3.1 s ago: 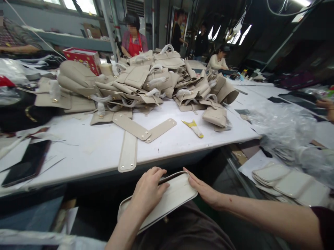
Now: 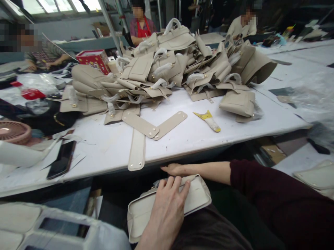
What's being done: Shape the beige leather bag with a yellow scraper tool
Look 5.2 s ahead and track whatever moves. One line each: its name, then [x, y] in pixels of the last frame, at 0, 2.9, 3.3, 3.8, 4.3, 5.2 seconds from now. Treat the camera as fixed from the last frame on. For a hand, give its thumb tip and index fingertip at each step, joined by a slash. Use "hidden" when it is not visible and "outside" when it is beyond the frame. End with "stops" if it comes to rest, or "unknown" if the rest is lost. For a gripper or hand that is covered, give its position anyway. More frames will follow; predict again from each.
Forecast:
beige leather bag: [168, 206] [167, 216] [169, 209] [166, 209] [169, 211] [166, 211]
right hand: [159, 166]/[161, 171] [135, 208]/[130, 206] [169, 194]/[160, 188] [178, 185]/[171, 182] [154, 200]/[148, 193] unknown

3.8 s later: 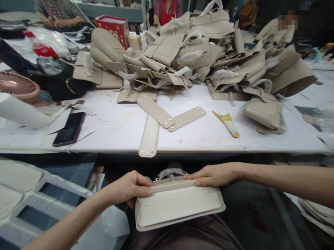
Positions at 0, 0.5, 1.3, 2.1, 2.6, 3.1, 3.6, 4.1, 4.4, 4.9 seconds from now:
left hand: [154, 194]/[156, 193] [162, 193]/[155, 194] [209, 213]/[205, 217] [204, 206]/[202, 215] [205, 207]/[203, 215] [208, 209]/[206, 218] [201, 218]/[200, 221] [183, 220]/[181, 221] [166, 221]/[163, 215] [132, 216]/[140, 209]
right hand: [196, 183]/[185, 178] [169, 192]/[160, 184] unknown

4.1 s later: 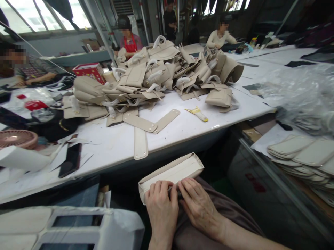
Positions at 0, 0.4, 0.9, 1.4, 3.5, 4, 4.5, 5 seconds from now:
beige leather bag: [171, 177] [171, 176] [172, 178] [171, 177] [172, 180] [178, 171] [176, 181] [177, 174]
yellow scraper tool: [198, 114] [198, 114] [198, 114] [198, 114] [202, 159] [204, 158] [206, 158] [220, 180]
left hand: [175, 186]/[174, 188] [162, 192]/[160, 188] [141, 207]/[147, 202] [169, 205]/[167, 192] [190, 141]/[192, 140] [209, 146]/[208, 162] [199, 169]/[208, 166] [200, 167]/[208, 164]
right hand: [185, 199]/[178, 185] [176, 206]/[167, 193] [164, 216]/[156, 200] [158, 217]/[150, 204] [193, 162]/[191, 170] unknown

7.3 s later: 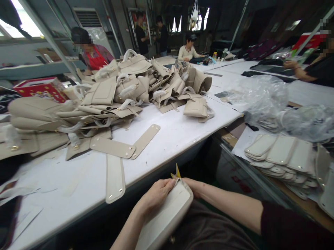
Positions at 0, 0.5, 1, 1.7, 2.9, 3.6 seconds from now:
beige leather bag: [166, 215] [166, 216] [162, 219] [163, 220] [162, 225] [161, 221]
yellow scraper tool: [177, 174] [174, 175] [180, 176] [188, 177] [189, 181] [197, 180]
left hand: [176, 180]/[180, 188] [176, 182]/[179, 194] [178, 183]/[177, 193] [180, 184]/[167, 169] [179, 182]/[178, 188] [177, 184]/[177, 191]
right hand: [172, 176]/[170, 186] [174, 181]/[173, 193] unknown

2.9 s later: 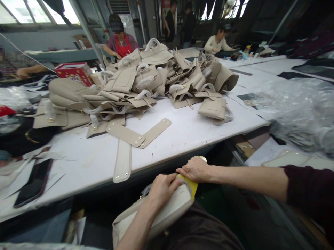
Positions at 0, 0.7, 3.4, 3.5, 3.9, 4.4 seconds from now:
beige leather bag: [158, 215] [158, 212] hidden [158, 209] [151, 212] [153, 209]
yellow scraper tool: [192, 182] [201, 183] [123, 209] [123, 209] [123, 209] [128, 206]
right hand: [178, 171]/[187, 174] [190, 171]/[200, 186] [96, 229]/[115, 208] [96, 228]/[115, 208] [95, 228]/[115, 209] [101, 223]/[121, 205]

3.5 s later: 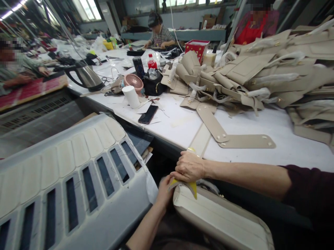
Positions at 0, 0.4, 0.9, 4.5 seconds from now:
yellow scraper tool: [190, 182] [192, 182] [197, 184] [186, 221]
left hand: [173, 173]/[177, 174] [183, 190]/[179, 182] [183, 189]/[181, 179] unknown
right hand: [172, 175]/[182, 174] [172, 175]/[183, 175] [176, 176]/[187, 177] [173, 199]/[163, 207]

